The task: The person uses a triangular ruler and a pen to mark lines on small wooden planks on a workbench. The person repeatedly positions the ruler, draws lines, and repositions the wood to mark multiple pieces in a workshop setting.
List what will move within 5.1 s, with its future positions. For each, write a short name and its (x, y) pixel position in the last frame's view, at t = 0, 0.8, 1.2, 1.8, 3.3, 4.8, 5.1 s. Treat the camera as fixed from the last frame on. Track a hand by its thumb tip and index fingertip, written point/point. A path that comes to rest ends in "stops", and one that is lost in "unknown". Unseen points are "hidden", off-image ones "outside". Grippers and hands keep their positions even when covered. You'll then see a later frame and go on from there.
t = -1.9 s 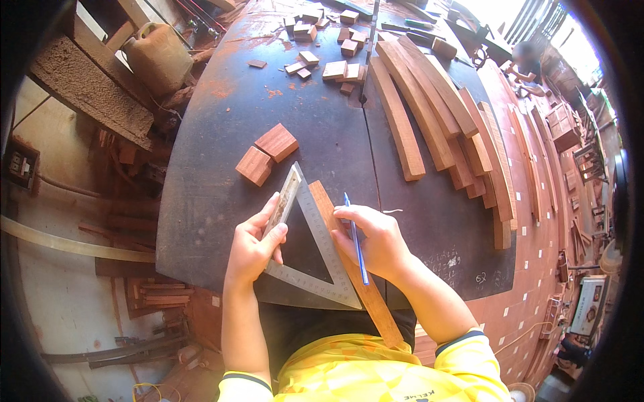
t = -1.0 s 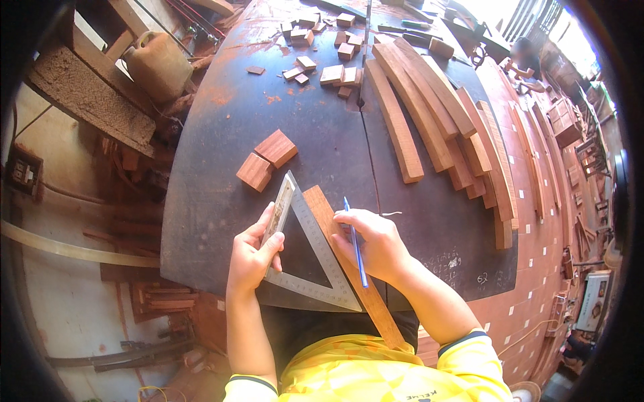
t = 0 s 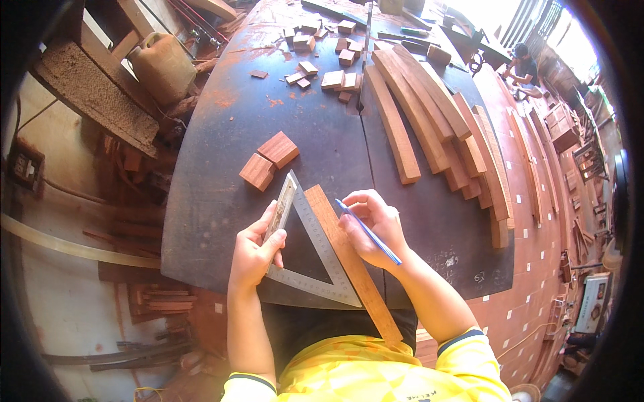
metal triangular ruler: (321, 241) (322, 241) (322, 241) (323, 240) (313, 250) hidden (322, 263)
blue ballpoint pen: (368, 232) (361, 230) (360, 232) (360, 234) (381, 290) (372, 248) (371, 248)
slightly curved wooden plank: (353, 266) (353, 266) (353, 266) (353, 266) (356, 264) (378, 239) (379, 239)
right hand: (341, 219)/(343, 209) (333, 227)/(332, 221) (329, 228)/(339, 228) (329, 228)/(338, 230) (366, 290)/(372, 268) (356, 261)/(353, 230) (355, 261)/(355, 228)

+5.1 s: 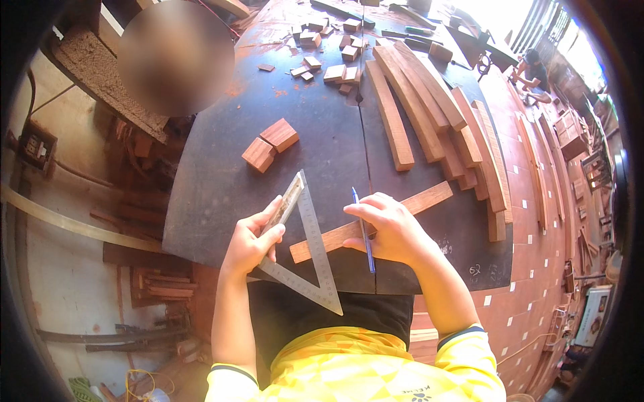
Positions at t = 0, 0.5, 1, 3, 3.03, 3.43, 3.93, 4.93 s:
metal triangular ruler: (316, 245) (315, 245) (317, 245) (292, 247) (292, 246) (294, 234) (290, 237) (288, 233)
blue ballpoint pen: (363, 230) (363, 237) (365, 241) (392, 229) (391, 229) (384, 213) (388, 219) (363, 230)
slightly curved wooden plank: (372, 223) (373, 227) (373, 227) (368, 232) (368, 232) (357, 206) (356, 230) (356, 230)
left hand: (283, 229)/(281, 198) (282, 229)/(281, 197) (284, 227)/(284, 196) (257, 230)/(252, 198) (256, 230)/(250, 198) (258, 224)/(250, 194) stops
right hand: (348, 243)/(348, 209) (343, 239)/(343, 216) (336, 240)/(347, 239) (372, 238)/(372, 215) (373, 239)/(373, 217) (366, 217)/(381, 193) (367, 218)/(368, 212) (345, 243)/(354, 216)

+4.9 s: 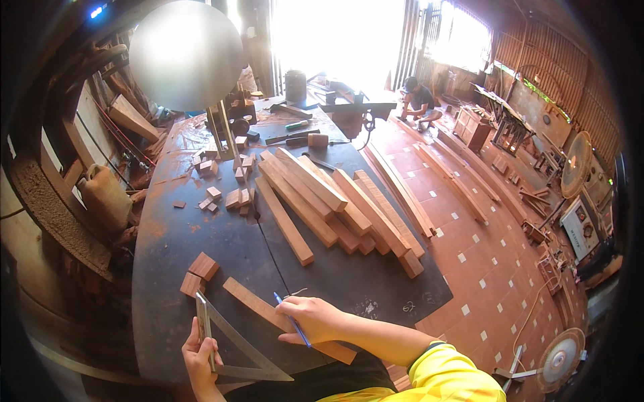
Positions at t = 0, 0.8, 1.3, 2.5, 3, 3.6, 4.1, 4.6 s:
metal triangular ruler: (238, 342) (240, 341) (240, 341) (244, 341) (257, 328) (260, 329) (266, 332) (269, 330)
blue ballpoint pen: (293, 321) (301, 310) (302, 308) (323, 314) (300, 306) (297, 317) stops
left hand: (209, 337)/(197, 316) (211, 339)/(200, 317) (212, 340)/(200, 318) (215, 341)/(202, 318) (227, 331)/(215, 311) (230, 331)/(218, 312) (236, 333)/(226, 312) (238, 330)/(229, 311)
right hand: (283, 335)/(281, 313) (292, 306)/(285, 301) (295, 305)/(286, 299) (310, 307)/(310, 307) (282, 313)/(282, 298) (282, 324)/(280, 308) (280, 325)/(278, 309) (282, 316)/(281, 307)

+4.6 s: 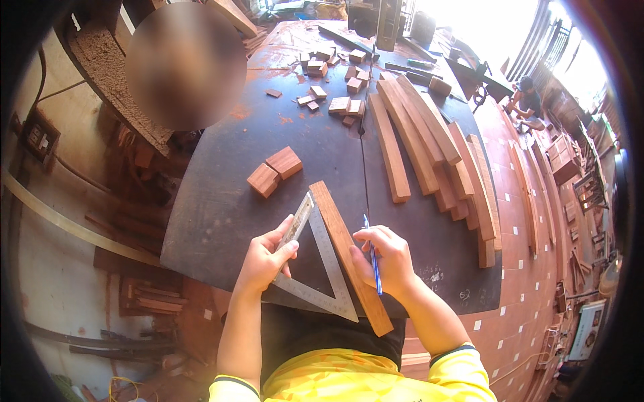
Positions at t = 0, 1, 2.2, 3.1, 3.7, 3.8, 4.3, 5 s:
blue ballpoint pen: (373, 255) (387, 230) (365, 218) stops
right hand: (354, 248)/(358, 238) (362, 222)/(360, 219) (339, 217)/(348, 221) (333, 219)/(348, 223) stops

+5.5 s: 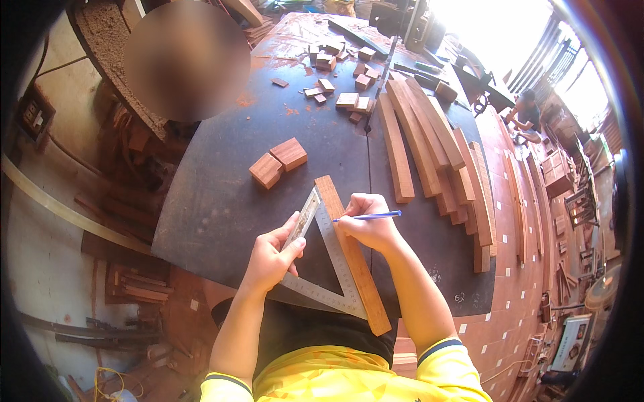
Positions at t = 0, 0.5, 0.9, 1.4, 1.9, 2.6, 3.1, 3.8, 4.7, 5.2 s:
metal triangular ruler: (335, 254) (331, 254) (322, 253) (310, 272) (321, 272) (330, 272) (330, 272) (331, 273) (225, 234) (231, 215)
blue ballpoint pen: (367, 216) (387, 211) (379, 279) (397, 246) (401, 249) (376, 245) (370, 242) (372, 251) (375, 250) (368, 247)
slightly curved wooden plank: (353, 255) (353, 255) (354, 256) (366, 252) stops
left hand: (303, 242)/(299, 215) (297, 241)/(293, 213) (282, 235)/(279, 207) (274, 250)/(273, 220) (291, 252)/(291, 223) (298, 254)/(295, 225) (301, 254)/(296, 224) (299, 255)/(296, 230) (195, 228)/(186, 209) (257, 240)/(239, 210)
right hand: (336, 219)/(356, 221) (355, 198)/(360, 202) (357, 286)/(372, 260) (396, 252)/(383, 233) (372, 245)/(367, 231) (351, 255)/(349, 250) (345, 255)/(344, 251) (349, 269)/(345, 264) (356, 259)/(357, 238) (350, 254)/(353, 236)

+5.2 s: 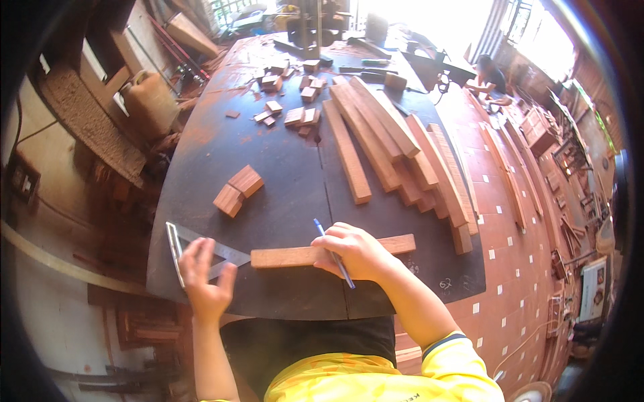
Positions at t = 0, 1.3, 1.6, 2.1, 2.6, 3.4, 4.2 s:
metal triangular ruler: (207, 250) (207, 250) (207, 250) (207, 250) (207, 250) (202, 270) (260, 294)
blue ballpoint pen: (334, 253) (362, 241) (382, 252) (379, 254) (379, 252) (379, 254) (378, 257)
left hand: (231, 265)/(210, 240) (284, 287)/(272, 268) (282, 283)/(267, 265) (255, 280)/(241, 267) (246, 292)/(235, 280) (174, 275)/(168, 266) (224, 287)/(219, 273)
right hand: (319, 263)/(316, 245) (347, 235)/(340, 227) (367, 252)/(364, 236) (365, 255)/(361, 239) (368, 250)/(362, 236) (367, 254)/(364, 239) (365, 257)/(364, 242)

